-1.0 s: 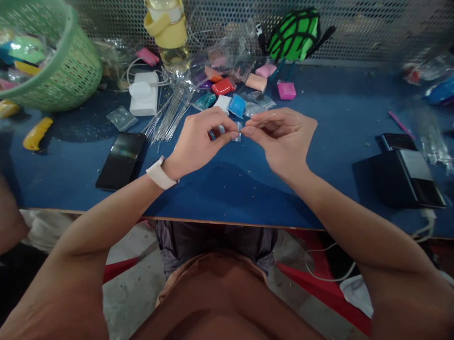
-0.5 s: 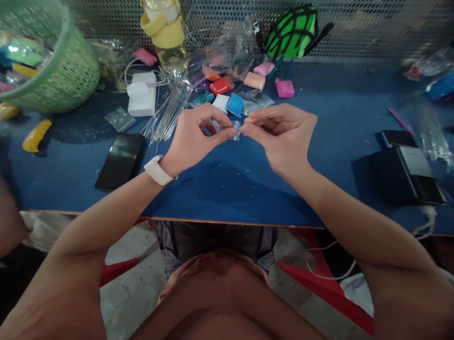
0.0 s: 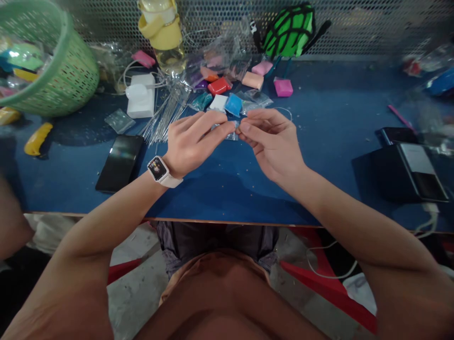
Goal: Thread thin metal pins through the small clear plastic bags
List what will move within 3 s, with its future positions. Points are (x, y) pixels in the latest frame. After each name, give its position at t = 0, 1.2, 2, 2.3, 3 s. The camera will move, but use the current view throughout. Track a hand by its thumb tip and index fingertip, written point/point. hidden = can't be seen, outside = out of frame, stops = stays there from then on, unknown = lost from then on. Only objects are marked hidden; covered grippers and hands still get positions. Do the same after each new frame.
thin metal pin: (282, 110) (278, 135) (278, 127) (279, 123) hidden
left hand: (227, 128)/(232, 128) (245, 131)/(234, 140) (234, 137)/(228, 142) (237, 136)/(230, 144) (233, 132)/(232, 137)
right hand: (239, 126)/(248, 118) (233, 134)/(238, 133) (229, 134)/(244, 125) (231, 136)/(240, 128) (228, 133)/(241, 125)

